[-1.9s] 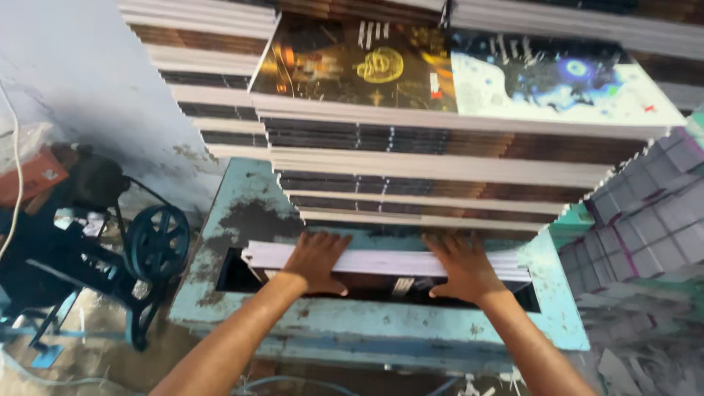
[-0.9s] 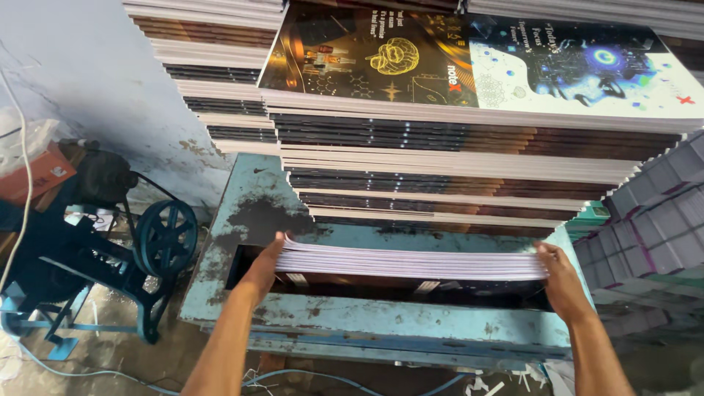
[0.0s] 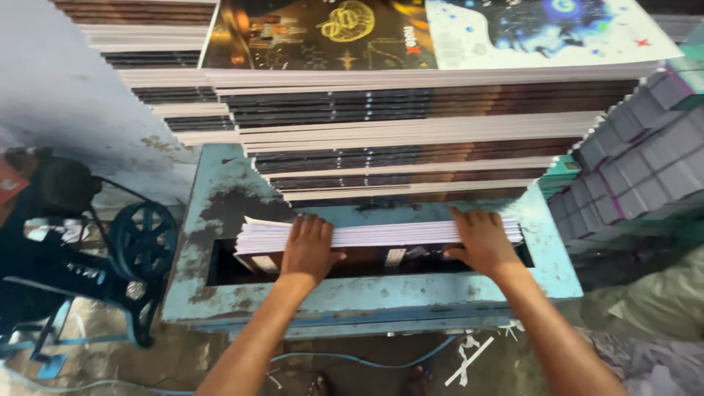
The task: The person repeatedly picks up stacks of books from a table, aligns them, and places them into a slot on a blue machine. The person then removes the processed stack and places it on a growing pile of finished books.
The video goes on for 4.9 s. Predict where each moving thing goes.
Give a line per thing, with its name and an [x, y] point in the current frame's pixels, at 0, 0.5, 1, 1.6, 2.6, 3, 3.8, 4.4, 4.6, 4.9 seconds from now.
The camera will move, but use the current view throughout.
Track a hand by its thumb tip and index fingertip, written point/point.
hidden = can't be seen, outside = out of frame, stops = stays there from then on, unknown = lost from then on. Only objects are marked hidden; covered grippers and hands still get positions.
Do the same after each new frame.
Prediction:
bundle of dark-covered notebooks: [381, 242] [389, 240] [398, 246] stops
left hand: [345, 257]/[330, 225] [355, 254]/[342, 228] [361, 257]/[348, 231] stops
right hand: [447, 254]/[454, 214] [457, 250]/[465, 217] [487, 332]/[484, 334] [415, 337]/[405, 347] [372, 331]/[362, 316] [404, 263]/[415, 199] [410, 255]/[426, 229] stops

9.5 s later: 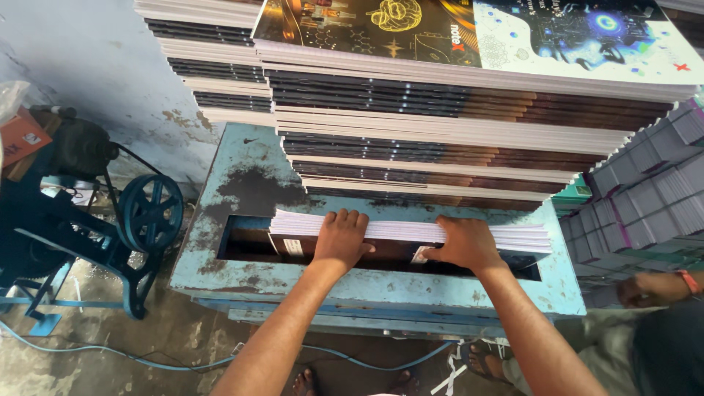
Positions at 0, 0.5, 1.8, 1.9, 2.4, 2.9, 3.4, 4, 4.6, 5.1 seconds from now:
bundle of dark-covered notebooks: [410, 239] [407, 239] [407, 237] [407, 237] [407, 242] [403, 241] [405, 238] [414, 239] [391, 239] [376, 240]
left hand: [373, 249]/[361, 224] [373, 249]/[363, 223] [374, 246]/[369, 203] [374, 248]/[370, 205] [307, 250]/[293, 216] [276, 241]/[285, 201] [369, 254]/[361, 207] [392, 251]/[384, 217] [371, 249]/[362, 217] [392, 259]/[391, 213]
right hand: [422, 254]/[439, 228] [425, 254]/[439, 227] [440, 258]/[442, 218] [453, 259]/[463, 219] [499, 263]/[517, 231] [500, 265]/[516, 226] [499, 263]/[519, 229] [591, 227]/[542, 216] [504, 259]/[519, 216] [485, 257]/[497, 234]

